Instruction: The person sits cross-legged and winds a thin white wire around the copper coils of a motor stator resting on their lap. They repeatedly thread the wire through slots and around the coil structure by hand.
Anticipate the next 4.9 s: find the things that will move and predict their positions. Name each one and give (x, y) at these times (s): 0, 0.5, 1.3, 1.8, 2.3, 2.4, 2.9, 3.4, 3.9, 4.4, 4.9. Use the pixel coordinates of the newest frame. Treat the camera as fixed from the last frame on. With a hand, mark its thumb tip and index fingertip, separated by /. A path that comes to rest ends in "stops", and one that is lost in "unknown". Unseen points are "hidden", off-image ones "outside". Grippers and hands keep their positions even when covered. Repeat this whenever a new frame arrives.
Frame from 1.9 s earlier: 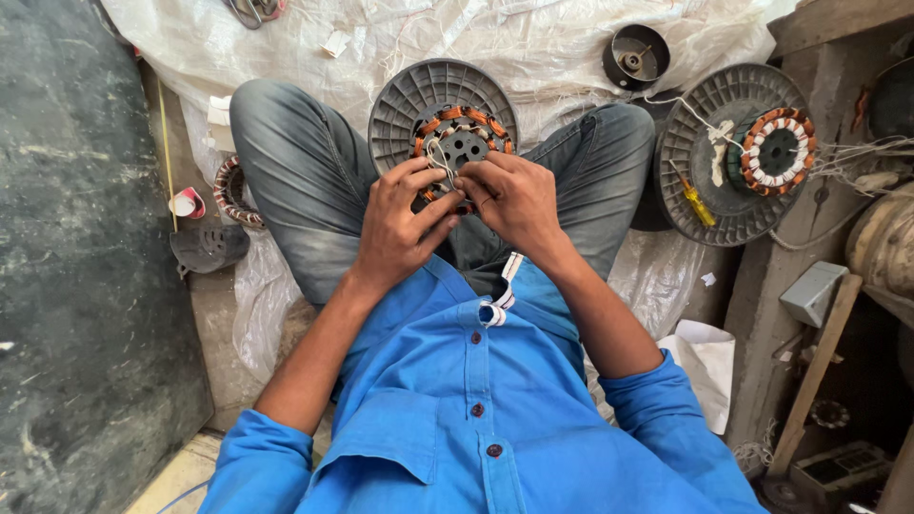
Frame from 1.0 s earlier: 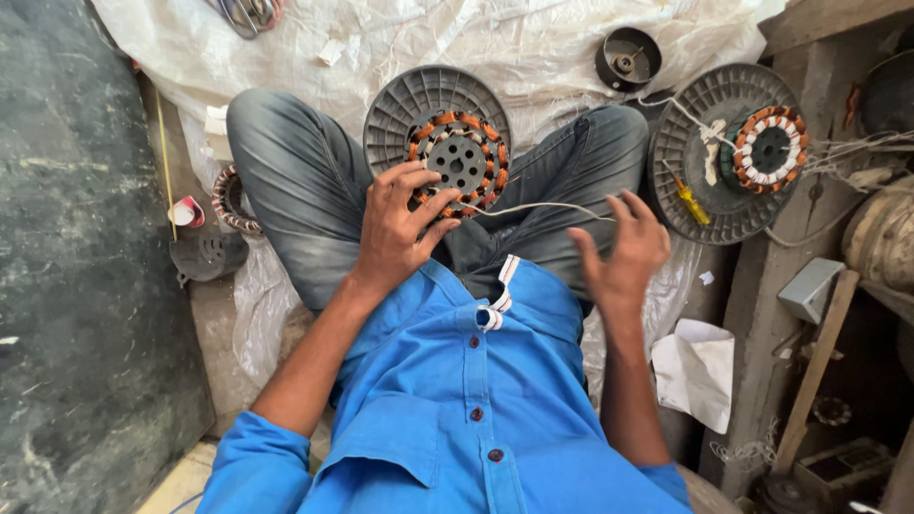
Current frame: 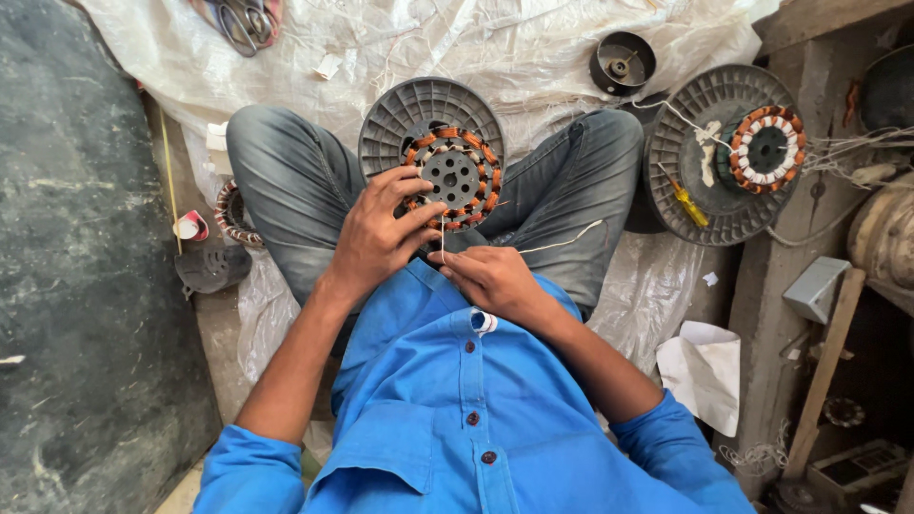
thin white binding wire: (517, 251) (522, 283) (482, 279) (462, 271) (463, 264) (462, 263) (459, 252) (457, 251) (456, 253) (456, 254) (461, 245)
left hand: (438, 237)/(443, 205) (479, 297)/(469, 290) (452, 251)/(457, 244) (455, 249)/(463, 239) (446, 232)/(444, 251) (441, 233)/(443, 251) (428, 232)/(435, 249) (431, 236)/(436, 249) (426, 233)/(431, 247) (436, 244)/(437, 250) (439, 235)/(439, 238)
right hand: (446, 275)/(433, 258) (576, 282)/(575, 271) (555, 216)/(559, 179) (486, 262)/(479, 255) (476, 238)/(486, 229) (473, 233)/(483, 228) (477, 201)/(488, 201) (469, 203)/(480, 201) (476, 197)/(477, 191) (471, 189)/(474, 185) (477, 183)/(484, 176)

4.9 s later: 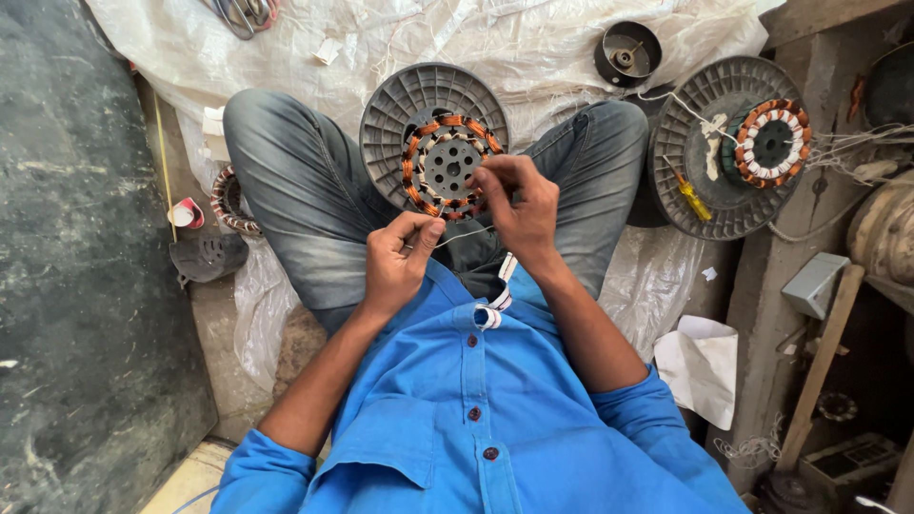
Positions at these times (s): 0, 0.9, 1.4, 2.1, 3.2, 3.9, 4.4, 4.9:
thin white binding wire: (463, 236) (435, 225) (460, 213) (465, 210) (464, 210) (466, 211) (465, 208) (485, 220)
yellow-handled screwdriver: (690, 196) (697, 199) (508, 226) (497, 225) (490, 232) (494, 229) (723, 169) (713, 178)
copper-wound stator with grey core: (453, 167) (459, 169) (461, 154) stops
left hand: (440, 225)/(440, 228) (458, 232)/(443, 186) (486, 211)/(462, 181) (475, 214)/(466, 179) (470, 212)/(467, 181) (472, 216)/(470, 185) (481, 240)/(485, 228) (523, 267)/(532, 256)
right hand: (479, 171)/(486, 164) (683, 178)/(690, 178) (486, 227)/(502, 213) (481, 220)/(489, 213) (490, 217)/(473, 231) (496, 221)/(479, 230) (701, 165)/(734, 151) (528, 225)/(498, 231)

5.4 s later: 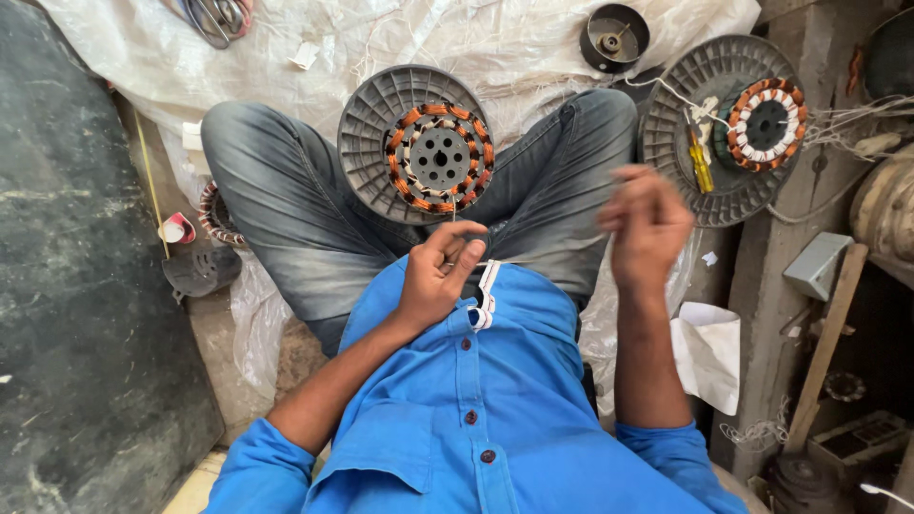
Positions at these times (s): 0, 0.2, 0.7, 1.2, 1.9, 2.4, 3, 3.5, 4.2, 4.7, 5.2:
thin white binding wire: (454, 217) (451, 260) (475, 259) (482, 224) (478, 225) (478, 225) (477, 225) (475, 220) (477, 212) (477, 214) (441, 238)
left hand: (480, 247)/(481, 232) (474, 248)/(465, 217) (459, 241)/(469, 237) (458, 235)/(469, 232) (460, 234)/(470, 230) (462, 234)/(471, 232) (459, 234)/(469, 231) (459, 230)/(456, 217) (454, 210)/(442, 190) (453, 206)/(452, 199) (478, 241)/(484, 226)
right hand: (632, 182)/(614, 175) (493, 244)/(489, 235) (489, 239)/(492, 229) (475, 192)/(479, 188) (462, 166)/(468, 160) (461, 161)/(470, 159) (463, 163)/(472, 162) (446, 169)/(456, 161) (456, 164)/(466, 157) (455, 171)/(462, 163) (473, 283)/(458, 261)

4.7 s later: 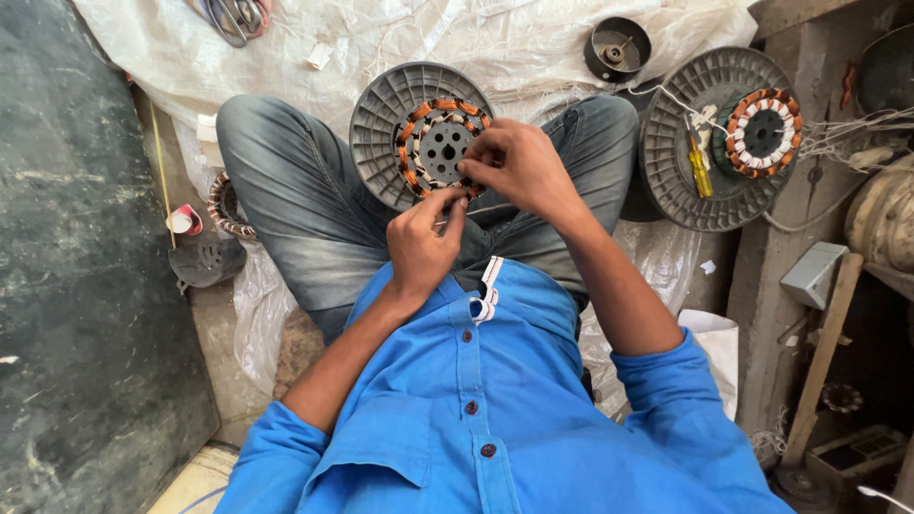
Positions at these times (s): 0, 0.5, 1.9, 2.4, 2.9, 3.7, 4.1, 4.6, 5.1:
thin white binding wire: (487, 208) (451, 231) (463, 210) (453, 158) (447, 137) (443, 137) (530, 221) (541, 237) (468, 229)
left hand: (464, 200)/(463, 193) (488, 235)/(494, 222) (452, 163)/(474, 171) (448, 185)/(447, 173) (456, 204)/(446, 178) (457, 209)/(452, 183) (463, 204)/(457, 174) (469, 219)/(453, 182) (453, 216)/(451, 183)
right hand: (467, 166)/(474, 158) (483, 275)/(468, 252) (470, 202)/(471, 188) (471, 204)/(475, 195) (456, 178)/(458, 169) (455, 170)/(458, 162) (611, 241)/(597, 251) (596, 229)/(601, 196) (464, 240)/(456, 231)

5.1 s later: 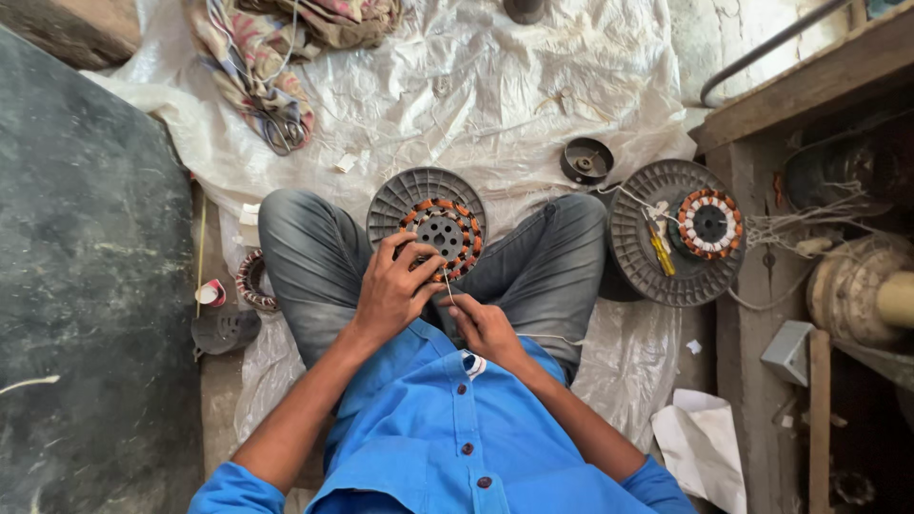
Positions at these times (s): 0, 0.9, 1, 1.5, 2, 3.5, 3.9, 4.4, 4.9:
thin white binding wire: (454, 301) (439, 292) (444, 300) (499, 320) (555, 291) (460, 307) (459, 311) (452, 300) (463, 295)
left hand: (441, 288)/(439, 260) (435, 289)/(439, 263) (438, 288)/(439, 261) (471, 338)/(471, 324) (476, 332)/(478, 319) (441, 298)/(449, 297) (442, 297)/(447, 298) (430, 285)/(429, 279) (440, 283)/(438, 271)
right hand: (451, 309)/(444, 302) (439, 316)/(427, 308) (449, 317)/(436, 309) (523, 324)/(516, 312) (665, 246)/(672, 233) (458, 255)/(464, 255) (457, 258)/(465, 258) (449, 247)/(454, 241) (444, 249)/(449, 244)

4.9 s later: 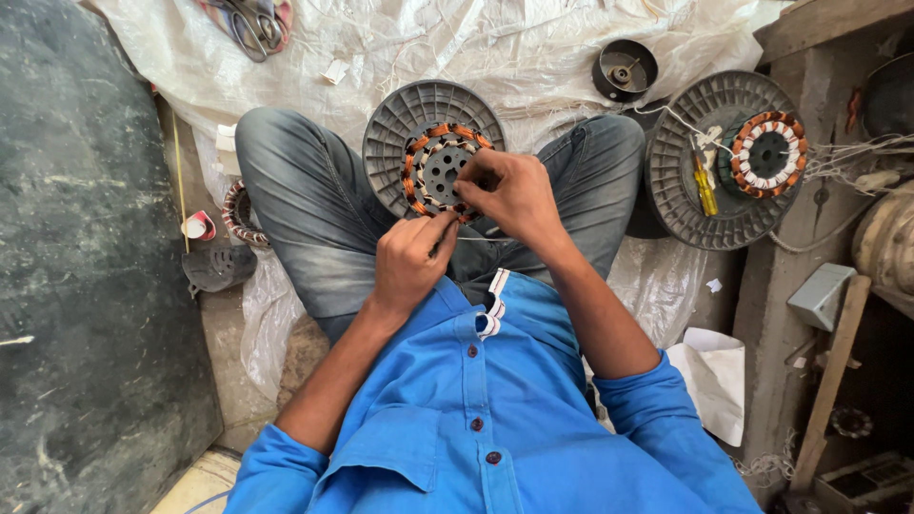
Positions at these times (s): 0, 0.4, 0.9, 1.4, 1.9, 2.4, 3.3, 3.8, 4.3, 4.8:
thin white binding wire: (481, 238) (485, 236) (488, 238) (483, 238) (486, 248) (489, 247) (478, 249) (461, 242) (462, 286) (474, 268)
left hand: (456, 226)/(453, 212) (457, 223)/(454, 213) (458, 225)/(458, 214) (445, 213)/(442, 205) (452, 227)/(448, 206) (457, 223)/(454, 214) (451, 229)/(446, 210) (452, 230)/(439, 206) (461, 244)/(457, 233) (452, 242)/(461, 236)
right hand: (461, 185)/(467, 179) (460, 181)/(466, 173) (469, 177)/(471, 169) (468, 182)/(471, 175) (468, 179)/(479, 178) (465, 179)/(477, 179) (470, 201)/(470, 194) (474, 196)/(468, 185) (482, 241)/(487, 232) (488, 231)/(488, 223)

